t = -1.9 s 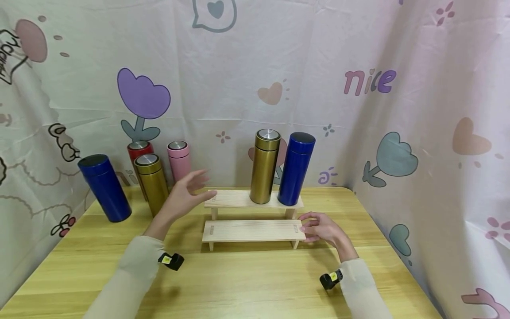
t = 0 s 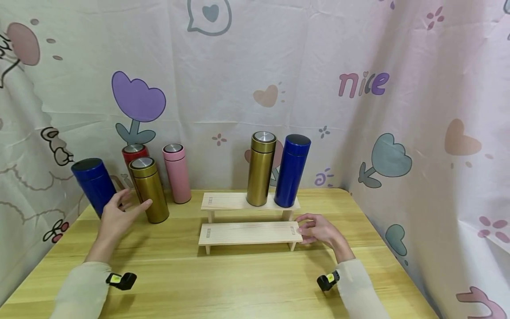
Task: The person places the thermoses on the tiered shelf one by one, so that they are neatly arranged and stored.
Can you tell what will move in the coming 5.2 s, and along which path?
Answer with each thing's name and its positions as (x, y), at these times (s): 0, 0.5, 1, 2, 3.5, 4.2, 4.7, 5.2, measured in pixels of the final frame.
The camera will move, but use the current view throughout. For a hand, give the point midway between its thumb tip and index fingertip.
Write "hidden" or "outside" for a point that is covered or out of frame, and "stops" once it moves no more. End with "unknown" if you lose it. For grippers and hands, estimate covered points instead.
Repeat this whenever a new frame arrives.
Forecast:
gold thermos: (150, 190) (150, 190) (149, 190) hidden (152, 187) (160, 186) (167, 187) (173, 185)
left hand: (130, 195) (139, 191) (143, 193) unknown

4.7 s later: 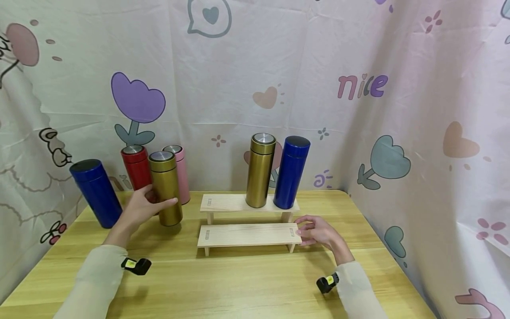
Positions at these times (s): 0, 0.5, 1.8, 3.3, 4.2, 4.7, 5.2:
gold thermos: (166, 188) (172, 186) (184, 179) (206, 172) (217, 170) (221, 170) (224, 170)
left hand: (162, 193) (168, 191) (178, 184) (201, 177) (212, 174) (216, 173) (217, 173)

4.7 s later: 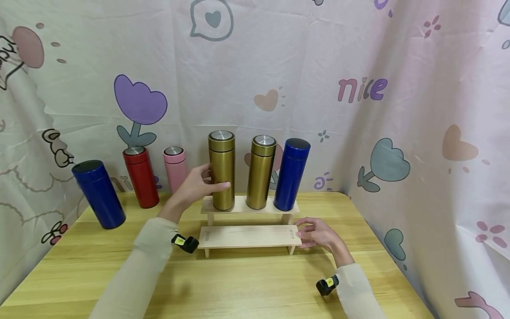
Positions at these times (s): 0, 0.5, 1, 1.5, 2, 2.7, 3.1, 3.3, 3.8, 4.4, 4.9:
left hand: (217, 174) (218, 174) (219, 175) (220, 175) (219, 175) (204, 180) (187, 185) (179, 187) (171, 190) (164, 183) (166, 183)

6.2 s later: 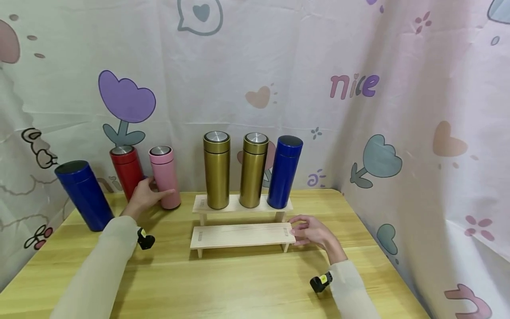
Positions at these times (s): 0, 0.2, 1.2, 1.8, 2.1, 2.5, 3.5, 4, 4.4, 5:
pink thermos: (166, 177) (164, 178) (155, 191) (153, 196) (153, 198) (158, 200) (179, 203) (191, 204) (199, 205) (212, 205)
left hand: (159, 184) (158, 184) (148, 199) (148, 206) (149, 208) (155, 210) (177, 213) (187, 214) (195, 214) (207, 214)

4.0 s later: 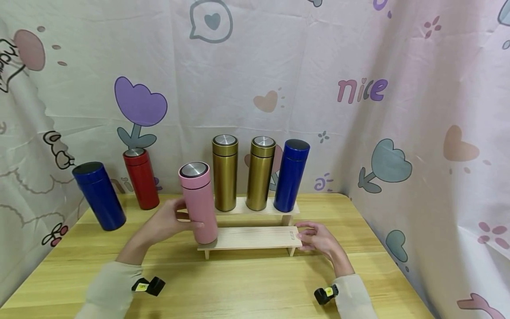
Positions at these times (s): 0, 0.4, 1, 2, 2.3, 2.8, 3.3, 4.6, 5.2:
pink thermos: (200, 203) (207, 204) (219, 204) (240, 206) (246, 206) (258, 208) (265, 207) (286, 210) (289, 210)
left hand: (196, 214) (203, 215) (215, 215) (235, 219) (241, 219) (253, 219) (260, 218) (281, 220) (285, 219)

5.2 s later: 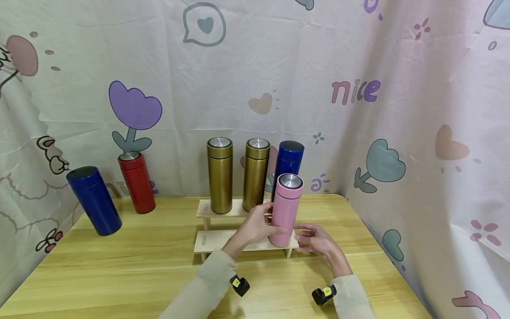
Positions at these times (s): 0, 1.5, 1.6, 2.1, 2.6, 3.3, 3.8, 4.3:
left hand: (280, 220) (281, 219) (280, 219) (271, 218) (250, 220) (205, 216) (174, 211) (156, 213)

